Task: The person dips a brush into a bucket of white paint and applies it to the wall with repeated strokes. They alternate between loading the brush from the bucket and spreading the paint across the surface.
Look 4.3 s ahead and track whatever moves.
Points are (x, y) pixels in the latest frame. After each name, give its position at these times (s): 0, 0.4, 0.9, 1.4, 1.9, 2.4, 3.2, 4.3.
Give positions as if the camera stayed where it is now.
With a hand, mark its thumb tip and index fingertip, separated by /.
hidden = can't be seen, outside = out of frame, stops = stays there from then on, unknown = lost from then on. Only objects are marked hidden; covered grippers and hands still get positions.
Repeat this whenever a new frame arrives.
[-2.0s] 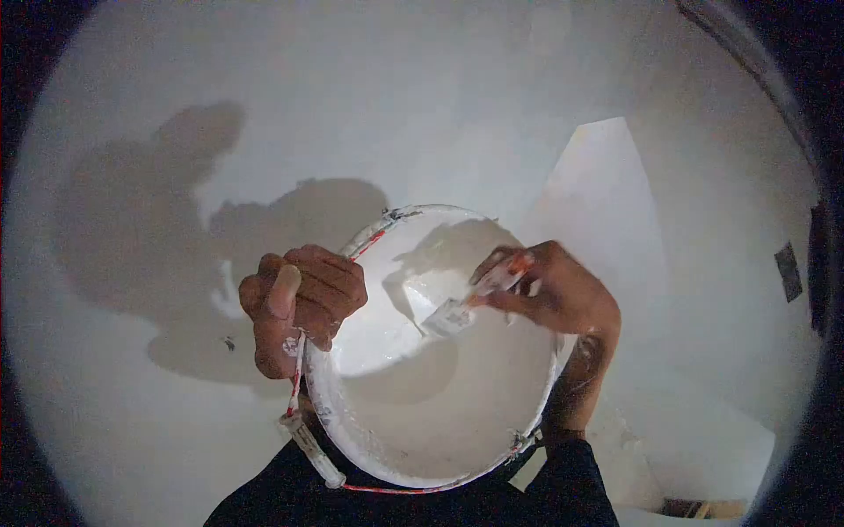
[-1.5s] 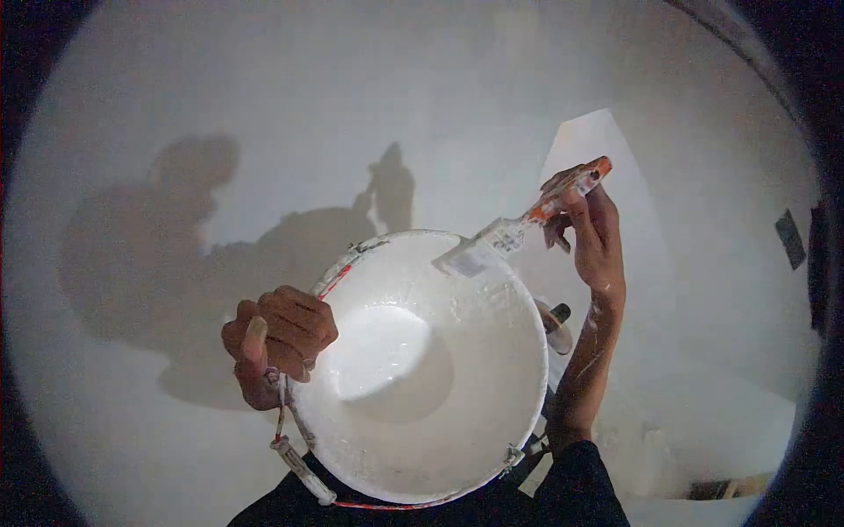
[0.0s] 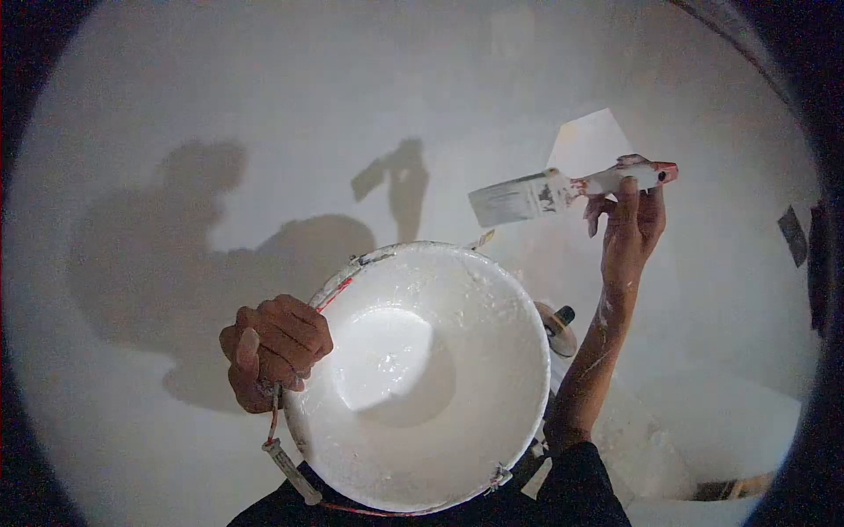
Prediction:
white paint bucket: (417, 377) (412, 387) (430, 387) (411, 399) (411, 397) (405, 400) (402, 405) (391, 398)
paintbrush with orange handle: (570, 188) (577, 180) (566, 178) (513, 162) (516, 142) (486, 197) (467, 180) (421, 122)
left hand: (252, 340)/(285, 382) (244, 342)/(282, 378) (213, 353)/(282, 388) (228, 364)/(274, 398) (215, 385)/(278, 388) (204, 370)/(275, 395) (227, 349)/(274, 393) (226, 334)/(267, 383)
right hand: (628, 177)/(620, 164) (618, 177)/(618, 178) (609, 191)/(584, 182) (529, 171)/(516, 162) (524, 143)/(512, 139) (495, 191)/(485, 197) (477, 177)/(466, 182) (430, 126)/(419, 129)

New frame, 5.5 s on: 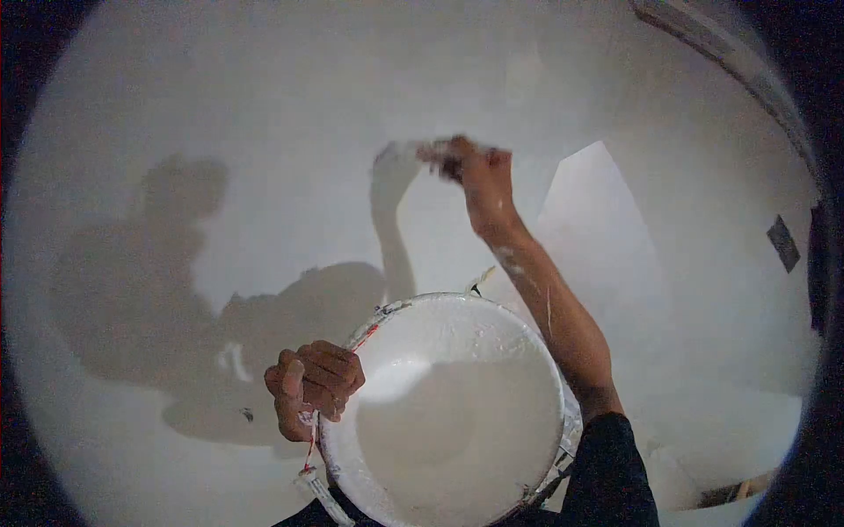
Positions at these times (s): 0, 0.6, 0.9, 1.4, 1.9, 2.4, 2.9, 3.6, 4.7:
white paint bucket: (442, 412) (437, 404) (436, 406) (436, 407) (433, 405) (433, 405) (439, 411) (461, 418) (440, 427)
paintbrush with orange handle: (442, 153) (450, 221) (441, 123) (421, 196) (431, 256) (410, 244) (441, 264) (486, 228) (467, 379)
left hand: (291, 373)/(322, 415) (302, 364)/(328, 409) (299, 369)/(324, 411) (301, 373)/(324, 413) (294, 369)/(326, 413) (288, 374)/(318, 411) (293, 370)/(320, 413) (296, 388)/(331, 423) (305, 412)/(336, 443)
right hand: (453, 143)/(436, 150) (459, 213)/(449, 218) (447, 160)/(443, 121) (441, 216)/(420, 195) (448, 269)/(418, 247) (438, 264)/(405, 239) (459, 274)/(437, 254) (498, 259)/(488, 236) (475, 384)/(470, 375)

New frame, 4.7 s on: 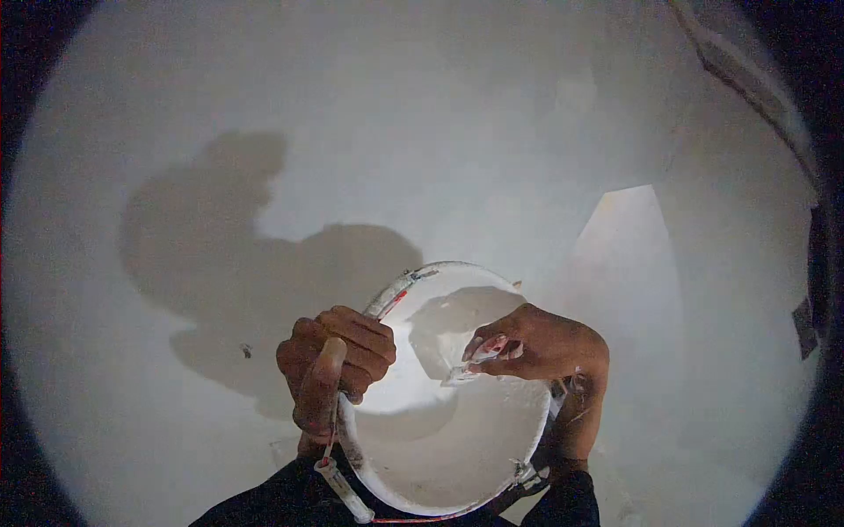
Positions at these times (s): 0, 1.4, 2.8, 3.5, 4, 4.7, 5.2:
white paint bucket: (444, 389) (449, 365) (476, 368) (480, 379) (472, 377) (464, 385) (464, 368)
paintbrush with orange handle: (473, 361) (472, 348) (551, 271) (628, 265) (589, 285) (605, 250) (570, 124)
left hand: (322, 344)/(339, 388) (338, 350)/(337, 383) (349, 371)/(334, 396) (332, 348)/(348, 386) (335, 345)/(340, 382) (284, 335)/(327, 363) (300, 307)/(334, 349)
right hand: (480, 366)/(477, 358) (480, 359)/(473, 345) (588, 244)/(583, 235) (691, 253)/(670, 235) (622, 270)/(619, 264) (625, 246)/(625, 237) (583, 163)/(579, 133)

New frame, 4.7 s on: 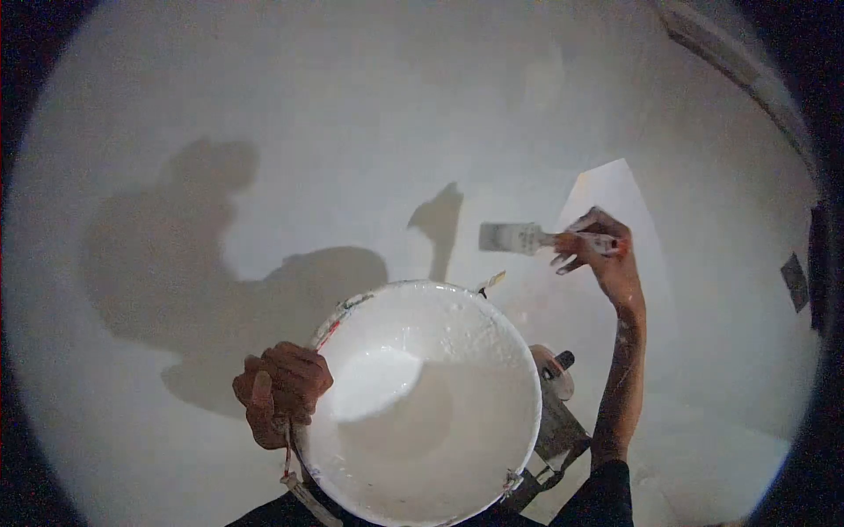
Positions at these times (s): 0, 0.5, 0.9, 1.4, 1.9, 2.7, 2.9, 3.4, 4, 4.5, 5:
white paint bucket: (417, 402) (404, 389) (399, 381) (398, 378) (394, 373) (389, 371) (384, 369) (384, 365) (384, 367) (386, 366) (398, 366)
paintbrush with orange handle: (551, 240) (489, 114) (476, 194) (463, 106) (482, 32) (455, 63) (443, 177) (428, 59) (440, 8) (430, 45) (433, 78)
left hand: (238, 377)/(282, 397) (239, 353)/(280, 385) (238, 329)/(276, 362) (243, 317)/(279, 353) (244, 312)/(278, 347) (242, 308)/(276, 338) (243, 300)/(274, 328) (253, 285)/(282, 333) (246, 292)/(281, 334) (247, 290)/(282, 337) (257, 298)/(289, 341)
right hand: (573, 232)/(572, 222) (510, 153)/(500, 121) (491, 209)/(474, 190) (484, 140)/(472, 111) (497, 55)/(494, 38) (473, 88)/(465, 72) (468, 193)/(447, 172) (443, 84)/(430, 59) (451, 35)/(443, 14) (443, 73)/(437, 54) (443, 94)/(439, 79)

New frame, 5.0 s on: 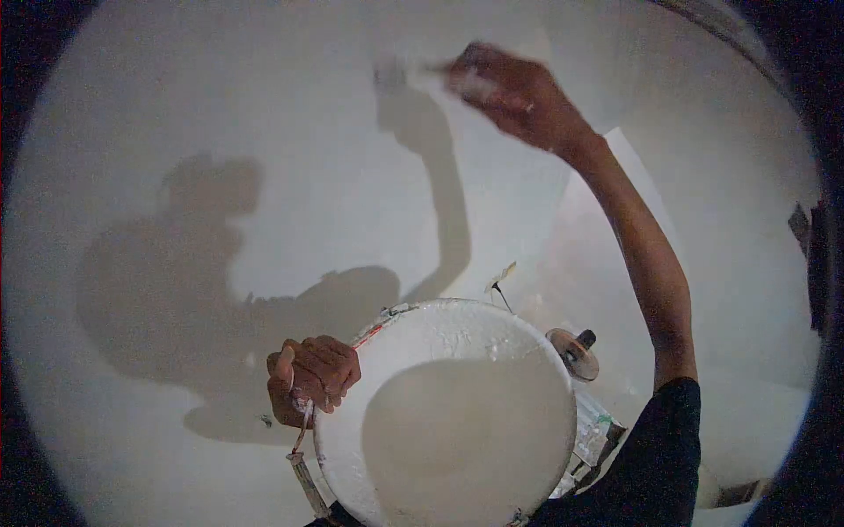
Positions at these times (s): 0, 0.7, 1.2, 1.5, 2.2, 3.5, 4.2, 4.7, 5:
white paint bucket: (444, 418) (449, 414) (453, 414) (446, 413) (426, 435) (415, 437) (437, 405) (447, 396) (452, 391)
paintbrush with orange handle: (446, 75) (470, 113) (440, 135) (420, 223) (346, 210) (562, 292) (456, 367) (473, 359) (513, 295)
left hand: (271, 368)/(315, 403) (280, 355)/(322, 401) (276, 363)/(327, 406) (274, 360)/(321, 401) (280, 371)/(315, 409) (314, 359)/(315, 408) (350, 375)/(348, 409) (350, 378)/(350, 403) (339, 383)/(347, 402)
right hand: (460, 94)/(453, 76) (482, 140)/(471, 118) (459, 174)/(439, 130) (453, 256)/(421, 224) (389, 235)/(347, 202) (595, 277)/(591, 273) (458, 380)/(457, 369) (477, 371)/(474, 356) (539, 276)/(531, 269)

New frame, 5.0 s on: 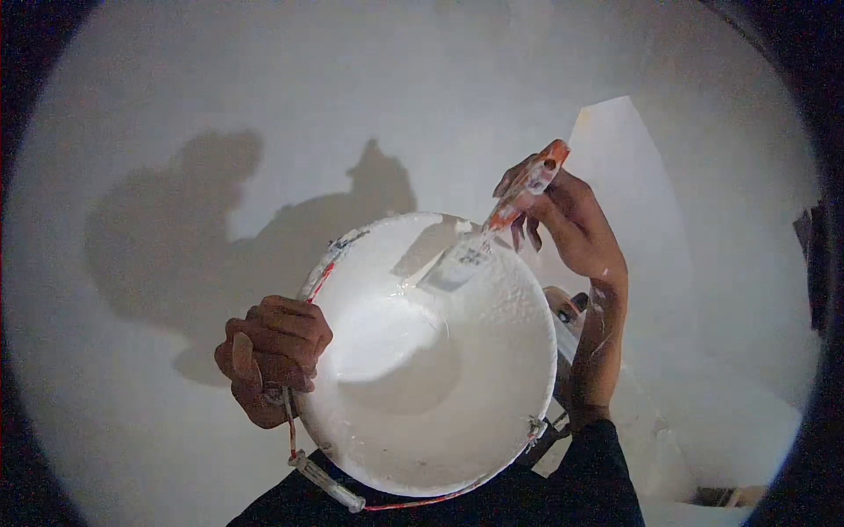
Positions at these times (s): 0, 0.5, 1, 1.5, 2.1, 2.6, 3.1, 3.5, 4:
white paint bucket: (425, 354) (426, 346) (437, 351) (427, 347) (426, 346) (435, 344) (431, 347) (409, 372) (423, 359)
paintbrush with orange handle: (492, 227) (521, 188) (595, 172) (529, 216) (612, 181) (590, 181) (591, 188) (585, 154) (578, 163)
left hand: (275, 355)/(294, 380) (241, 340)/(293, 380) (240, 363)/(297, 393) (247, 349)/(288, 368) (241, 343)/(287, 376) (248, 353)/(294, 380) (225, 348)/(290, 371) (221, 346)/(295, 383) (245, 330)/(294, 374)
right hand: (522, 200)/(511, 194) (562, 164)/(549, 159) (676, 172)/(635, 164) (558, 181)/(560, 182) (658, 162)/(652, 160) (610, 166)/(625, 175) (614, 162)/(606, 175) (624, 148)/(608, 155) (614, 126)/(595, 145)

